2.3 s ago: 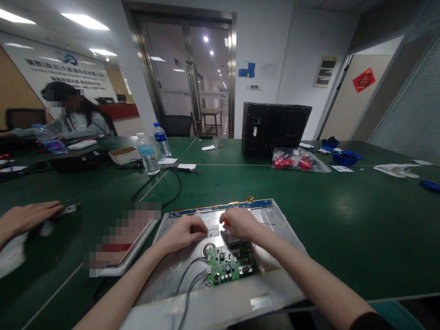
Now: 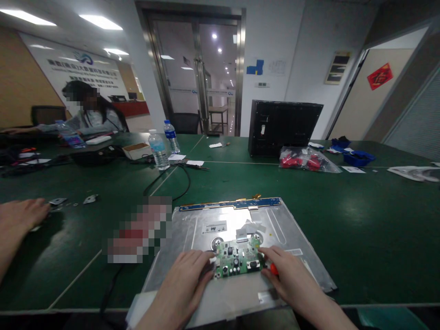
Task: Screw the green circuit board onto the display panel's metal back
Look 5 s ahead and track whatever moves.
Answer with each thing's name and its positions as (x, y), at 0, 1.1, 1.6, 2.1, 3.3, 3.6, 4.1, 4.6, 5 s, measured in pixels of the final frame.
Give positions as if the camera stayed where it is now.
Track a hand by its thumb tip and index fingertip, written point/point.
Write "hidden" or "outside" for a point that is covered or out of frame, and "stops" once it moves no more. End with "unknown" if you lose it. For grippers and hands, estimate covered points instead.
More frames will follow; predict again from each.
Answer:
orange and black screwdriver: (273, 269) (272, 270) (298, 260) (310, 268) (273, 198) (253, 187) (255, 193) stops
green circuit board: (237, 258) (239, 256) (240, 256) (241, 257) (246, 246) stops
left hand: (209, 273)/(217, 262) (210, 264)/(218, 260) (209, 276)/(211, 246) (213, 276)/(216, 242) (214, 238)/(217, 227) (221, 220)/(225, 219) (218, 218)/(218, 222) (225, 233)/(224, 235) (227, 237)/(226, 237)
right hand: (268, 272)/(255, 253) (270, 267)/(260, 264) (291, 261)/(271, 239) (302, 236)/(287, 247) (274, 193)/(272, 198) (249, 185)/(253, 191) (250, 190)/(255, 196) (251, 189)/(255, 195) (249, 189)/(252, 194)

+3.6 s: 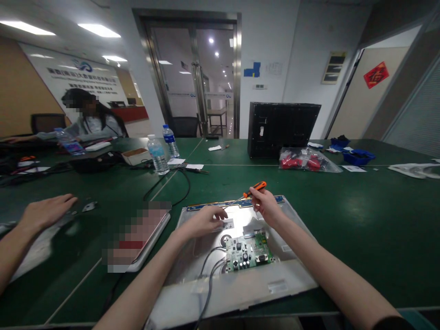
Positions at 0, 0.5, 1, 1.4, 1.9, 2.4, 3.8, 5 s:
orange and black screwdriver: (253, 191) (255, 197) (257, 195) (255, 194) (252, 194) (236, 206) (230, 209) (229, 209)
left hand: (222, 225)/(225, 224) (218, 224)/(218, 227) (226, 238)/(225, 240) (228, 243)/(227, 242) stops
right hand: (249, 189)/(254, 195) (250, 194)/(256, 199) (251, 193)/(256, 199) (249, 193)/(253, 198) (248, 196)/(255, 183) (232, 215)/(235, 191) (228, 219)/(228, 191) (229, 220)/(228, 193)

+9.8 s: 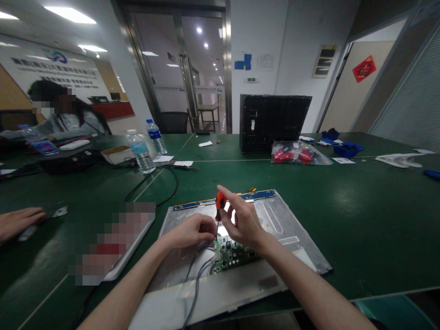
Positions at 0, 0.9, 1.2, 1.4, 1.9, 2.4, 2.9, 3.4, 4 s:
right hand: (223, 213)/(217, 188) (221, 213)/(218, 191) (219, 215)/(217, 193) (221, 215)/(218, 191) (220, 216)/(218, 190) (218, 217)/(217, 193) (217, 212)/(218, 190) (212, 211)/(217, 192) (221, 213)/(218, 187)

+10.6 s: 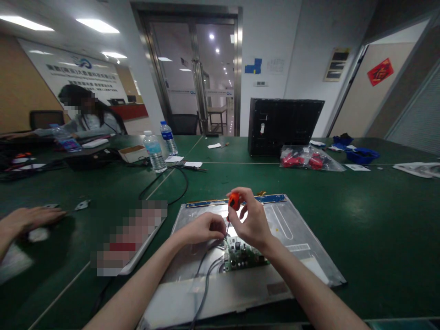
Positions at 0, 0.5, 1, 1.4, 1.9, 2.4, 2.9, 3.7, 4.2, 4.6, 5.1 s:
right hand: (230, 210)/(231, 195) (230, 209)/(228, 193) (226, 208)/(228, 193) (229, 207)/(227, 193) (230, 207)/(228, 188) (228, 210)/(226, 190) (230, 209)/(226, 188) (224, 213)/(221, 192) (225, 211)/(223, 191) (223, 211)/(224, 195) (225, 210)/(225, 194)

